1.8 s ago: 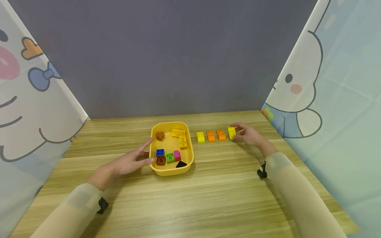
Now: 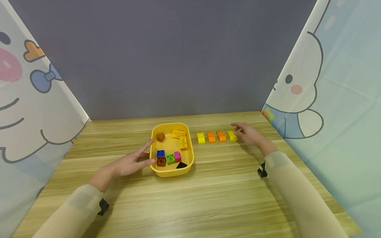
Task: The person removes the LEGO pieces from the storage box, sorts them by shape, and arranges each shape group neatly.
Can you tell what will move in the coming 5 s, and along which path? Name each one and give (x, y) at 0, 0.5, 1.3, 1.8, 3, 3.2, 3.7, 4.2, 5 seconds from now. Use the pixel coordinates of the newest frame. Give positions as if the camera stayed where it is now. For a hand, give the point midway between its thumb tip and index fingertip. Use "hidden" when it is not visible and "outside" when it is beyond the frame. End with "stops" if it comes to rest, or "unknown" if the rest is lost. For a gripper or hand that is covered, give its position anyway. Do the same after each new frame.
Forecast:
yellow rectangular LEGO brick: (183, 142) (183, 142) (183, 142) (182, 142) (179, 140) (178, 139) (180, 132) (196, 131) (223, 122)
right hand: (234, 129) (212, 129) (176, 141) (175, 146) (174, 144) (174, 142) (178, 133) (193, 132) (223, 124)

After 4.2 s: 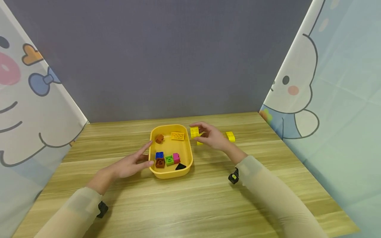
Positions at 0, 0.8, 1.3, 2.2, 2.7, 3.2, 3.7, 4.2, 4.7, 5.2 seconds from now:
yellow rectangular LEGO brick: (195, 132) (221, 124) (234, 125) (241, 134) stops
right hand: (191, 134) (221, 125) (235, 125) (243, 133) (244, 133) (243, 134) (244, 134) (243, 130) (214, 135) (186, 139)

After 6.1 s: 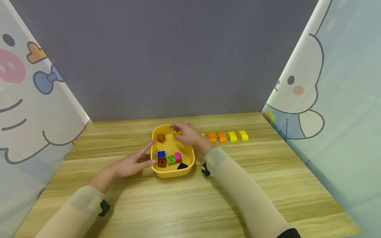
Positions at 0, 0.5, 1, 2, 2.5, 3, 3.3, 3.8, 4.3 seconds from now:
yellow rectangular LEGO brick: (177, 135) (178, 135) (177, 138) (176, 141) (173, 141) (173, 143) (173, 142) (173, 141) (172, 136)
right hand: (169, 133) (171, 138) (173, 139) (170, 146) (169, 143) (169, 143) (170, 143) (170, 142) (169, 136)

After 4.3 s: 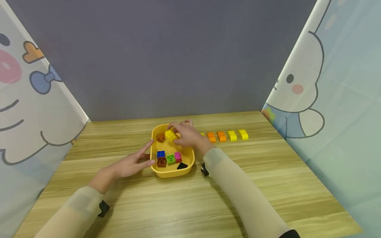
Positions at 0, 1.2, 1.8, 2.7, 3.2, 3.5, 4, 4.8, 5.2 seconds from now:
yellow rectangular LEGO brick: (171, 136) (232, 124) (253, 124) (255, 133) stops
right hand: (168, 136) (233, 124) (255, 123) (258, 132) (258, 132) (258, 132) (260, 128) (215, 129) (184, 139)

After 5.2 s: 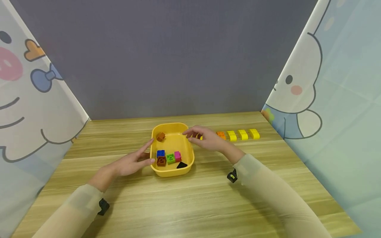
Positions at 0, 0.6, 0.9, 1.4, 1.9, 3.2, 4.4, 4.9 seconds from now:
green square LEGO brick: (170, 159) (170, 159) (170, 158) (170, 156) (169, 156) (192, 133) (204, 150) (204, 150)
right hand: (185, 139) (163, 156) (165, 165) (165, 162) (166, 161) (188, 136) (203, 153) (203, 153)

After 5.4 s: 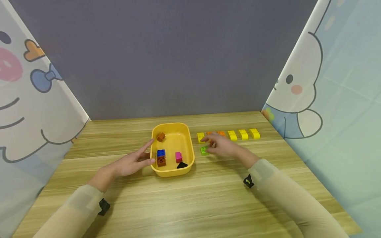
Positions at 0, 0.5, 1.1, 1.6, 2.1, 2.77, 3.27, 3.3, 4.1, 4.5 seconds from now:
brown square LEGO brick: (161, 161) (161, 161) (161, 161) (167, 159) (169, 157) (167, 156) (169, 150) (170, 149) (213, 142) (215, 147)
right hand: (203, 149) (183, 148) (158, 163) (163, 165) (162, 161) (162, 162) (164, 154) (165, 153) (210, 146) (214, 150)

